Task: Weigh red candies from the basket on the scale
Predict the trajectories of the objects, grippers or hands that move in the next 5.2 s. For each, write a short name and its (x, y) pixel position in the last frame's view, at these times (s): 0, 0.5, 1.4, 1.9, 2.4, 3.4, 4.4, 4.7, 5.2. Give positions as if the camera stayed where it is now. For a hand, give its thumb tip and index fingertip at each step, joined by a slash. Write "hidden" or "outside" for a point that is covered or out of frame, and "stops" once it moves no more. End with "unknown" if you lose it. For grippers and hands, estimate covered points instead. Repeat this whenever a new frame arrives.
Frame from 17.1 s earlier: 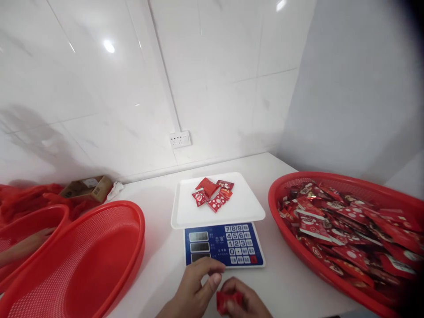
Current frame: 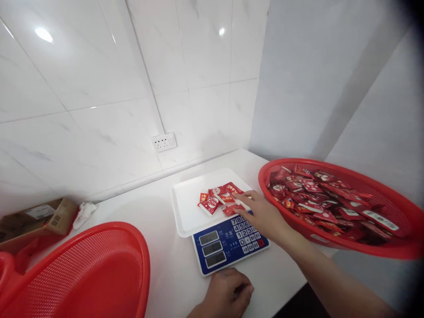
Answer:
red candy packet with white logo and edge: (210, 204) (210, 204) (210, 204) (210, 204) (210, 204) (210, 204) (214, 205) (212, 206) (137, 242)
left hand: (248, 289)/(253, 292) (248, 289)/(254, 293) (253, 297)/(257, 299) (257, 296)/(260, 301) (219, 214)/(217, 201) (216, 194)/(210, 184) (211, 212)/(215, 199) (204, 213)/(213, 201) (125, 254)/(142, 230)
right hand: (238, 208)/(232, 196) (224, 222)/(217, 208) (245, 269)/(252, 283) (243, 270)/(251, 287) (245, 271)/(253, 287) (248, 274)/(253, 288) stops

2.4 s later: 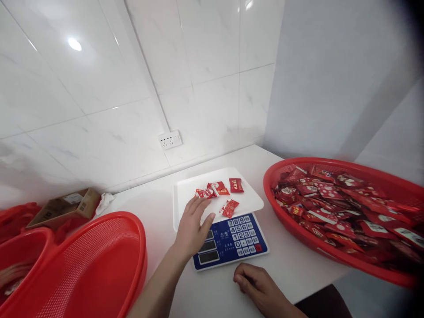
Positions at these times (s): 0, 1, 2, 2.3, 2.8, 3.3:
red candy packet with white logo and edge: (205, 193) (205, 193) (210, 204) (206, 205) (130, 233) (129, 275)
left hand: (211, 214)/(211, 201) (212, 194)/(208, 183) (207, 210)/(213, 198) (200, 211)/(211, 200) (123, 242)/(139, 222) (178, 216)/(179, 202)

